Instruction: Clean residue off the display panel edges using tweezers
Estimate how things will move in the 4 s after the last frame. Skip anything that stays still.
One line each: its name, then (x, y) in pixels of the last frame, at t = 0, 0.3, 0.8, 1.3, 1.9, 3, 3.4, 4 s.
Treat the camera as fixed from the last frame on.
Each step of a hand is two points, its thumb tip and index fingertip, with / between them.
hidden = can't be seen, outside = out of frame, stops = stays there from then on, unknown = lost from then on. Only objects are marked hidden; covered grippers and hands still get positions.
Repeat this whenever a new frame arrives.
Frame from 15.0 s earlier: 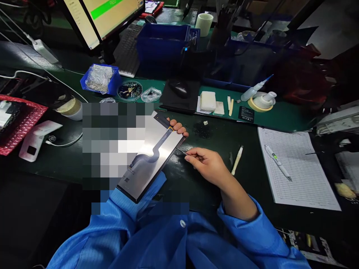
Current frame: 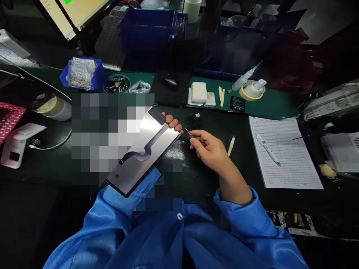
display panel with flex cable: (136, 149) (135, 151) (139, 149) (143, 147) (123, 142) (137, 146) stops
metal tweezers: (188, 133) (193, 134) (197, 131) (202, 127) (191, 126) (187, 143) stops
cream-colored stick tool: (231, 146) (231, 146) (231, 146) hidden hidden (218, 156) (224, 138) (214, 137)
right hand: (190, 140)/(187, 135) (192, 136)/(192, 138) (204, 127)/(200, 129) (213, 126)/(211, 127) (208, 131)/(205, 133) (219, 147)/(214, 136) (207, 142)/(203, 140) (198, 143)/(199, 141)

